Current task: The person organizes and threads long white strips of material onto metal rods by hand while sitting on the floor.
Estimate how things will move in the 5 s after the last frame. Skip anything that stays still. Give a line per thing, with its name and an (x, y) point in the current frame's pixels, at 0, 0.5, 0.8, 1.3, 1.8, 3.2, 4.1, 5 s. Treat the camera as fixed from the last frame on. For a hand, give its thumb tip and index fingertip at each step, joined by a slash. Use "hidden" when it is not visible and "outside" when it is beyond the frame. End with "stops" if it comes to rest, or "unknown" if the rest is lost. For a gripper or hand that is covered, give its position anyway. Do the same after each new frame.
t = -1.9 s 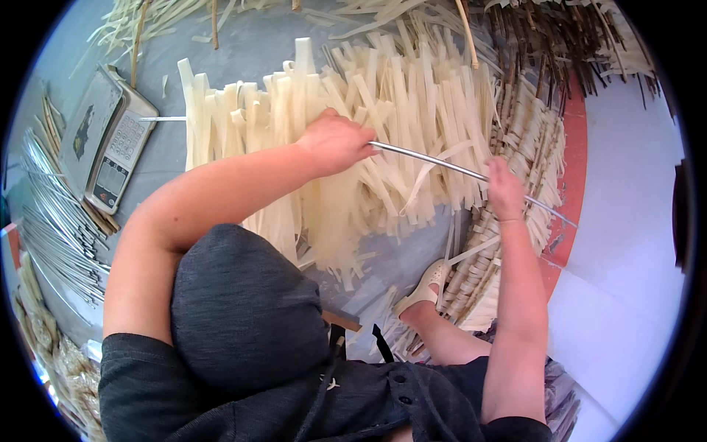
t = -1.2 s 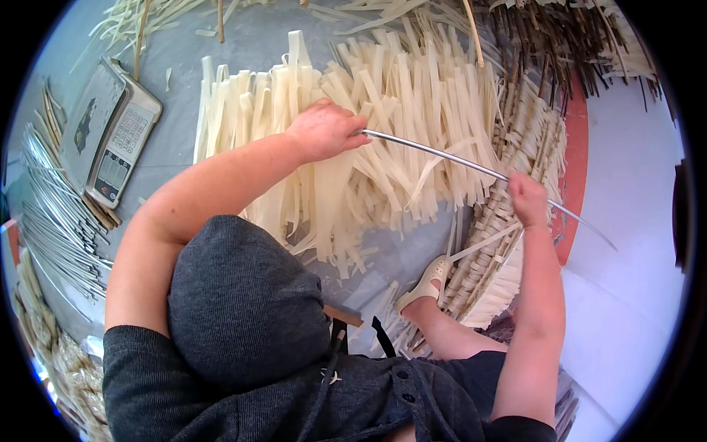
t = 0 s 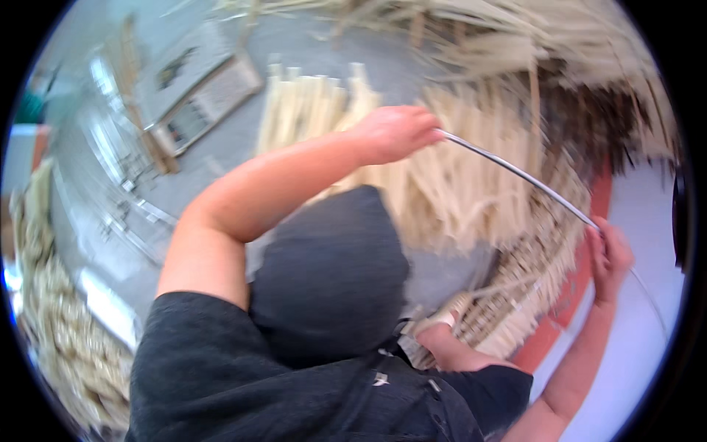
thin metal rod: (530, 179) (70, 128) (84, 172) hidden hidden hidden hidden hidden
bunch of white noodle strips: (315, 116) (315, 116) (315, 116) (315, 116) (315, 116) (416, 169) (415, 183) (417, 225)
left hand: (439, 140)/(436, 130) (170, 198)/(182, 200) (145, 227)/(158, 228) (175, 195)/(167, 191) (274, 116)/(250, 114) (393, 174)/(393, 188) (424, 117)/(418, 111) (396, 74)/(393, 69)

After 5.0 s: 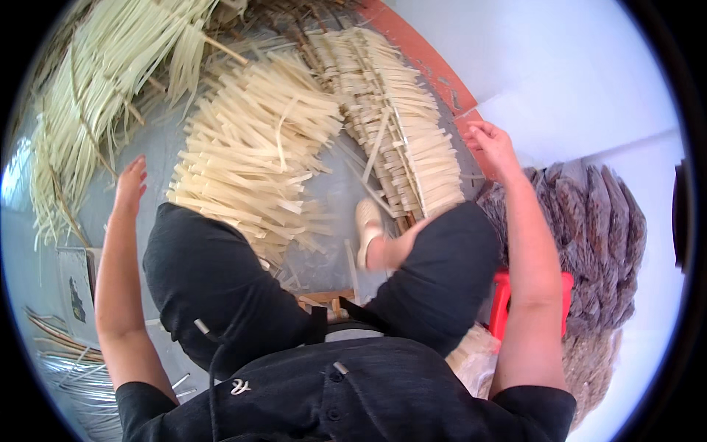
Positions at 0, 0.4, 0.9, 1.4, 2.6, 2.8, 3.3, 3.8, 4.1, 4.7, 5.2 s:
thin metal rod: (400, 127) (389, 134) (404, 114) (484, 108) (294, 115) (283, 161) (286, 167) (293, 169) (289, 168) (281, 144) (247, 135)
bunch of white noodle strips: (422, 127) (413, 137) (424, 117) (458, 115) (300, 142) (281, 185) (273, 190) (280, 190) (277, 189) (278, 174) (264, 187)
left hand: (142, 161)/(143, 158) (207, 133)/(214, 122) (281, 148)/(280, 140) (279, 131)/(280, 123) (202, 110)/(183, 107) (231, 168)/(215, 158) (250, 163)/(229, 158) (261, 159)/(239, 150) (261, 160)/(252, 152) (276, 140)/(259, 134) (224, 143)/(210, 150)
right hand: (473, 129)/(467, 125) (414, 232)/(419, 227) (434, 206)/(436, 205) (483, 225)/(481, 239) (471, 155)/(481, 158) (427, 169)/(433, 159) (409, 173)/(417, 166) (404, 178)/(414, 169) (389, 176)/(403, 169) (397, 156)/(406, 145) (404, 93)/(412, 95)

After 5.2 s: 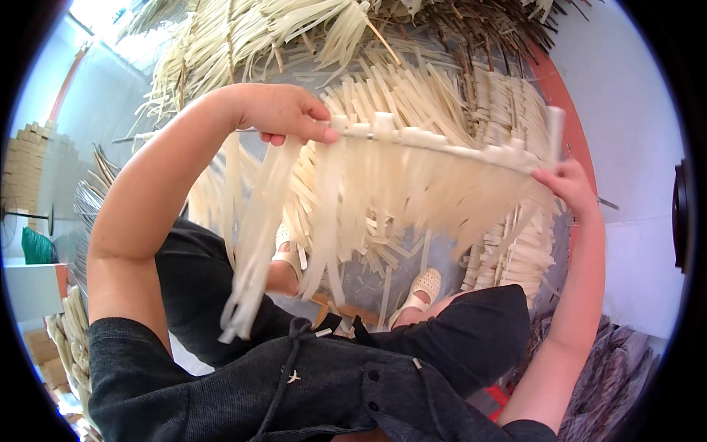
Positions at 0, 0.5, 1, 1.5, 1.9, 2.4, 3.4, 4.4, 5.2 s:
thin metal rod: (370, 136) (343, 137) (360, 125) (371, 122) (387, 123) (405, 121) (408, 113) (403, 97) (389, 109)
bunch of white noodle strips: (359, 193) (342, 183) (348, 166) (349, 167) (356, 174) (347, 167) (339, 172) (321, 165) (330, 178)
left hand: (335, 134)/(322, 132) (321, 107)/(319, 101) (405, 139)/(412, 119) (426, 124)/(423, 115) (427, 124)/(419, 121) (409, 126)/(402, 125) (394, 123)/(392, 112) (372, 120)/(366, 115) (344, 131)/(333, 125)
right hand: (537, 177)/(543, 184) (433, 150)/(440, 141) (450, 126)/(449, 118) (466, 111)/(457, 117) (503, 110)/(498, 115) (481, 114)/(469, 113) (441, 99)/(434, 103) (428, 81)/(422, 85) (450, 81)/(446, 83)

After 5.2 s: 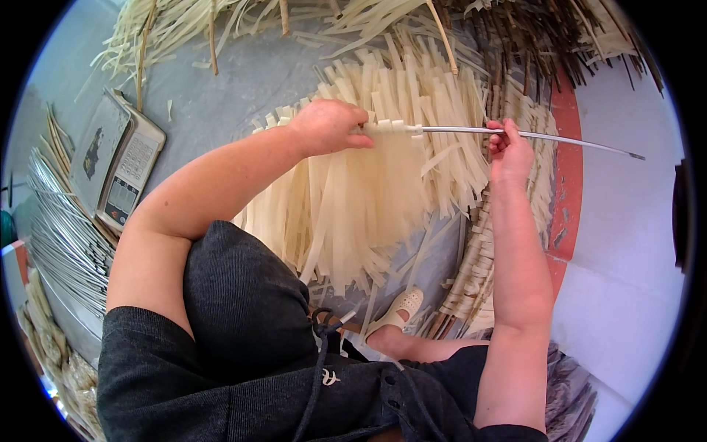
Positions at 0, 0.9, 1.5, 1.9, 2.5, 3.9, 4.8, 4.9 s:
thin metal rod: (431, 129) (430, 118) (425, 106) (433, 107) (399, 126) (440, 155) (430, 153) (431, 153)
bunch of white noodle strips: (337, 199) (333, 192) (323, 187) (323, 190) (316, 196) (328, 207) stops
left hand: (369, 143)/(353, 127) (385, 125)/(381, 96) (407, 122)/(392, 123) (392, 113)/(386, 100) (372, 136)/(362, 134) (393, 157)/(390, 148) (360, 134)/(361, 106) (346, 123)/(345, 90)
right hand: (509, 120)/(503, 119) (490, 109)/(487, 107) (509, 89)/(508, 90) (491, 92)/(490, 95) (472, 115)/(469, 118) (408, 153)/(422, 142) (440, 161)/(456, 161) (444, 161)/(459, 163)

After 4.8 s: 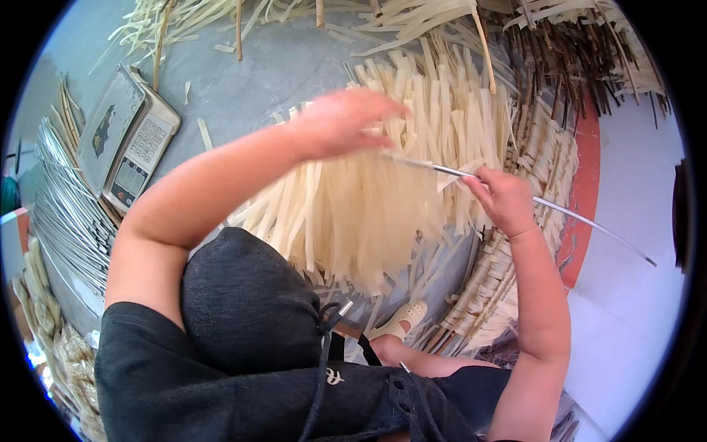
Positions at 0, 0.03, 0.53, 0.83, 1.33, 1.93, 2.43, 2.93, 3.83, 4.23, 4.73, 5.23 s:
thin metal rod: (458, 172) (459, 173) (436, 176) (423, 174) (419, 192) (444, 176) (427, 170) (439, 162) (433, 149) stops
bunch of white noodle strips: (348, 210) (349, 211) (338, 207) (331, 199) (332, 199) (341, 202) (330, 200) (338, 199) (341, 196) (344, 195) (337, 197) (341, 189)
left hand: (391, 146)/(394, 116) (378, 132)/(379, 95) (320, 170)/(317, 139) (271, 185)/(255, 157) (293, 175)/(279, 156) (312, 133)/(291, 130) (275, 128)/(258, 141) (290, 139)/(275, 150) (285, 148)/(281, 155) (283, 160)/(285, 156) (281, 154)/(280, 146) (277, 157)/(279, 151)
right hand: (468, 183)/(483, 184) (471, 182)/(485, 186) (464, 187)/(476, 190) (466, 190)/(479, 201) (437, 203)/(447, 215) (452, 178)/(462, 177) (365, 224)/(395, 209) (379, 206)/(389, 194) (336, 221)/(363, 202) (343, 206)/(351, 195) (356, 209)/(376, 186) (318, 229)/(339, 200)

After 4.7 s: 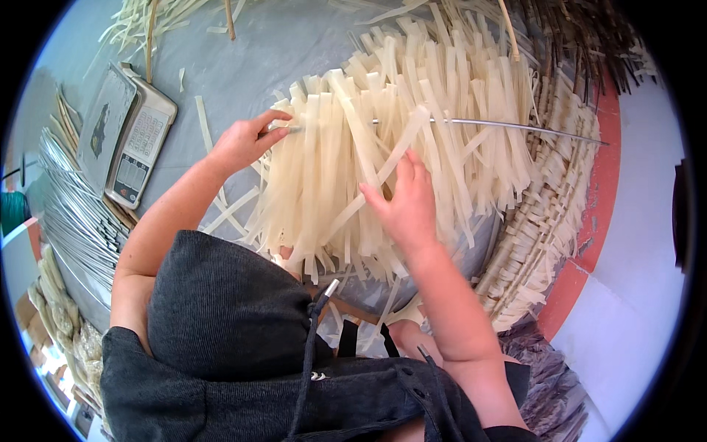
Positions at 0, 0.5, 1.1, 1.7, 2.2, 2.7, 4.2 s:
thin metal rod: (451, 120) (450, 122) (448, 123) (443, 112) (445, 115) (451, 119) (482, 116)
bunch of white noodle strips: (348, 177) (352, 168) (356, 167) (361, 165) (359, 165) (364, 171) (364, 190)
left hand: (284, 133)/(283, 125) (279, 137)/(281, 130) (290, 128)/(289, 133) (294, 132)/(284, 136) (277, 144)/(271, 146) (278, 144)/(271, 146) (411, 131)/(417, 104)
right hand: (369, 190)/(391, 164) (328, 213)/(351, 180) (302, 185)/(311, 168) (309, 171)/(315, 165) (327, 196)/(346, 174) (435, 150)/(447, 157) (471, 112)/(467, 117)

